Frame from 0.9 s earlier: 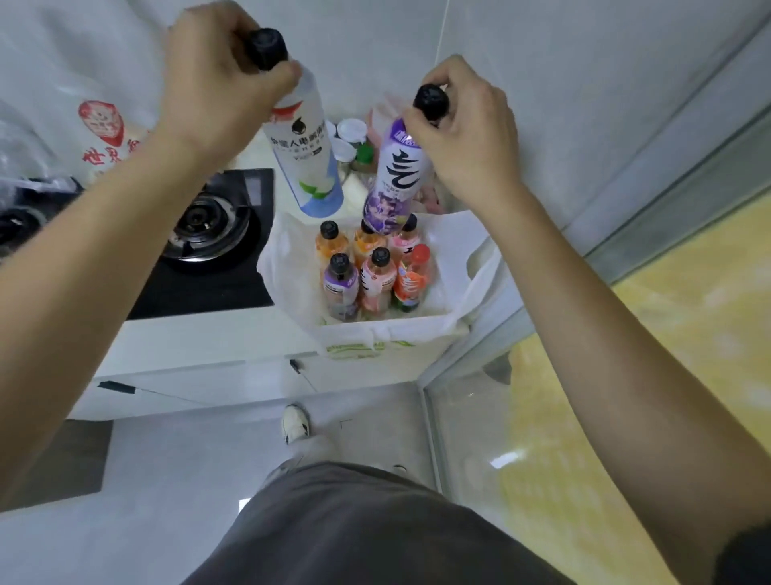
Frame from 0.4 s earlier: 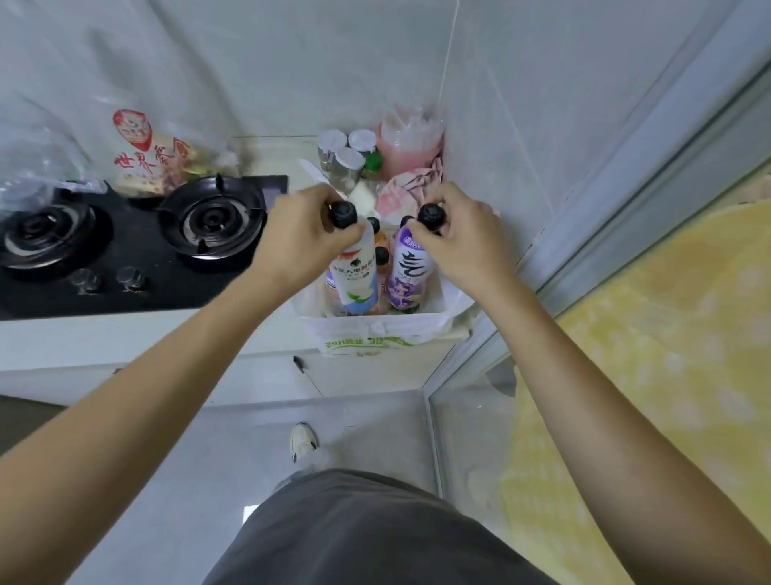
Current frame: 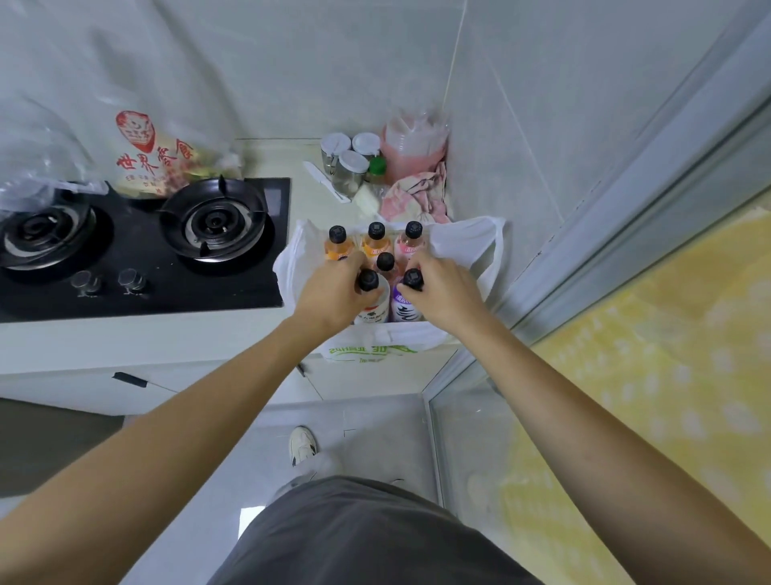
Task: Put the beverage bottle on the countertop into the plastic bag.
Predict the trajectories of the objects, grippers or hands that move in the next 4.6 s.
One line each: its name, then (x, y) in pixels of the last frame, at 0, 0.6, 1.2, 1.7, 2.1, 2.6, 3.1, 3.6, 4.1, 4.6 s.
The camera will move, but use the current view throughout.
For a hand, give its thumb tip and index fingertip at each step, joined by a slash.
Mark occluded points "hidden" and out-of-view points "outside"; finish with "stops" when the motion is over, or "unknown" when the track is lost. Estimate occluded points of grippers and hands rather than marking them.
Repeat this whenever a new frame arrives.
white plastic bag with green print: (385, 296) (385, 296) (385, 296) (385, 285) (371, 272) (366, 259) (323, 231) (290, 172) (315, 167) (325, 191)
left hand: (377, 288)/(364, 278) (383, 298)/(371, 286) (321, 249)/(288, 206) (306, 212)/(318, 219) (287, 162)/(303, 165) (303, 118)/(321, 129) (262, 78)/(282, 92) (253, 23)/(269, 37) (270, 25)/(284, 35) (296, 57)/(307, 69)
right hand: (400, 282)/(414, 269) (403, 299)/(415, 284) (455, 262)/(489, 218) (457, 194)/(452, 205) (449, 146)/(437, 158) (427, 115)/(407, 124) (372, 76)/(351, 92) (347, 20)/(326, 31) (354, 34)/(339, 46) (354, 79)/(342, 92)

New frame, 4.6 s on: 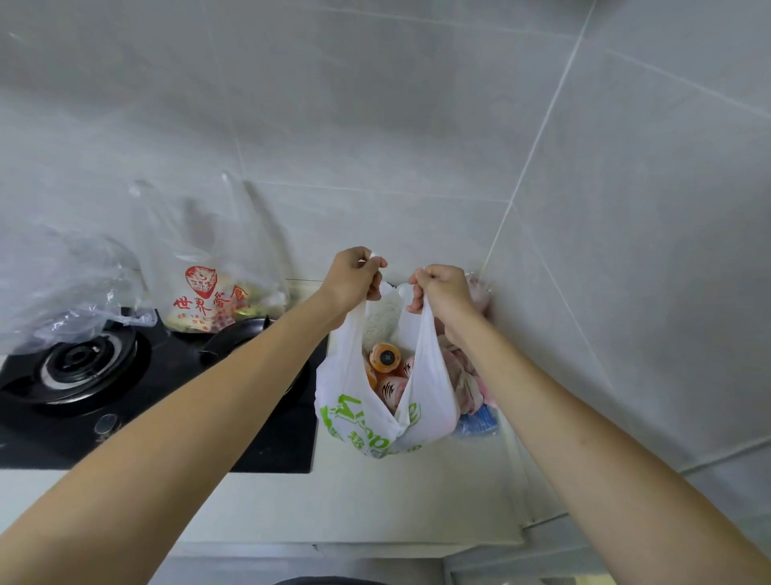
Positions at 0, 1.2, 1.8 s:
white plastic bag with green print: (385, 384) (357, 435) (339, 451)
left hand: (373, 259)/(381, 270) (353, 358)/(352, 372) (338, 370)/(325, 374)
right hand: (422, 278)/(410, 289) (392, 361)/(391, 383) (385, 375)/(392, 392)

